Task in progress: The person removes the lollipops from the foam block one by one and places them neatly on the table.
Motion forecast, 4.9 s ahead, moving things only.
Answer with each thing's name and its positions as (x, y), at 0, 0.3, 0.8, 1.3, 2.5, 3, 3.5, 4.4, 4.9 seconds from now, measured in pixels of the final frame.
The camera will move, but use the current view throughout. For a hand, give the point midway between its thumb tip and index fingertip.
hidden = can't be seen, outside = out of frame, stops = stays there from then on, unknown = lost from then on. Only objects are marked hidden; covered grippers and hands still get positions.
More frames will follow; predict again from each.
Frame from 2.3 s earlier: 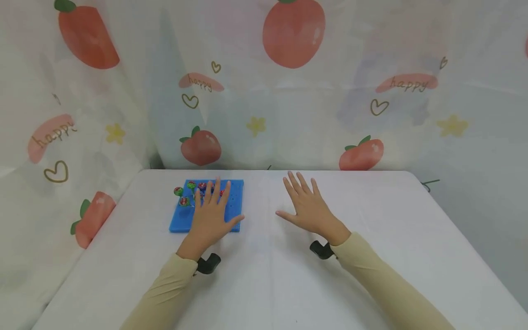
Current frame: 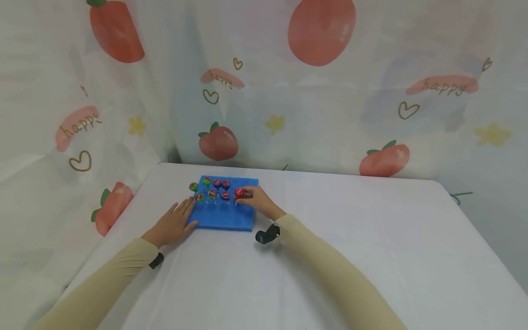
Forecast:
red lollipop: (238, 193) (239, 194) (241, 190) (246, 184) (301, 171) (293, 189) (291, 196) (294, 196) (295, 196)
right hand: (245, 197) (244, 199) (245, 196) (251, 189) (312, 177) (307, 192) (305, 197) (311, 197) (315, 196)

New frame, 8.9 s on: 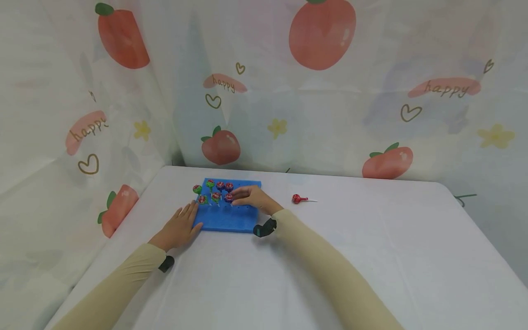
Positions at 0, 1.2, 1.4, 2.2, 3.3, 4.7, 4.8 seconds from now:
purple lollipop: (229, 198) (230, 194) (231, 193) (250, 186) (287, 173) (307, 198) (306, 199)
right hand: (241, 198) (240, 195) (241, 194) (259, 188) (294, 177) (319, 201) (318, 203)

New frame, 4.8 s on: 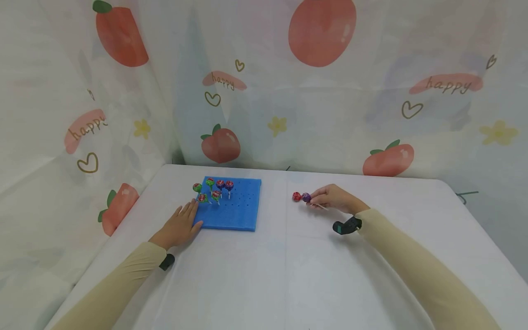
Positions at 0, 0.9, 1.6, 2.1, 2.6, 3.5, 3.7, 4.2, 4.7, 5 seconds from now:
purple lollipop: (306, 197) (297, 207) stops
right hand: (318, 201) (310, 207) (318, 207) (326, 207) (332, 206) (325, 187) (314, 183) (283, 178) (261, 181) (253, 182)

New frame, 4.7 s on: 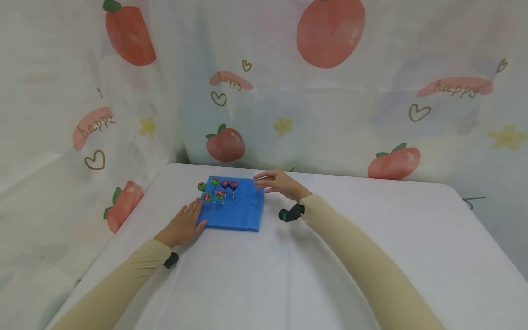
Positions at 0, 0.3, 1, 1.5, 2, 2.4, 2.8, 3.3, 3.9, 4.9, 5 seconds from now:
purple lollipop: (233, 185) (233, 185) (233, 185) (234, 185) (234, 185) (233, 185) (234, 184) (235, 184) (240, 177) (255, 178) (256, 178)
right hand: (265, 181) (257, 183) (246, 188) (244, 187) (243, 188) (242, 189) (242, 189) (243, 188) (246, 183) (263, 185) (266, 185)

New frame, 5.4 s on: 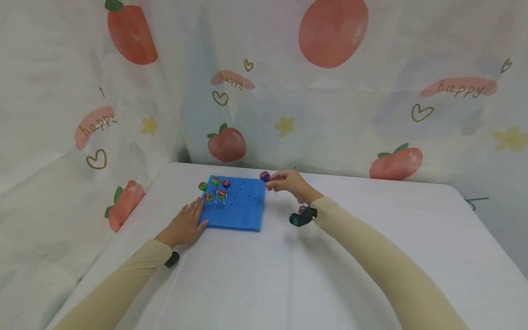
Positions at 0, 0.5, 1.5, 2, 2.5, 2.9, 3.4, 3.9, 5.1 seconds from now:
purple lollipop: (265, 176) (277, 176) (307, 173) (318, 177) (316, 180) (310, 180) (304, 182) (301, 185) (303, 188)
right hand: (276, 183) (288, 182) (320, 177) (331, 180) (332, 181) (326, 181) (319, 182) (317, 185) (325, 186)

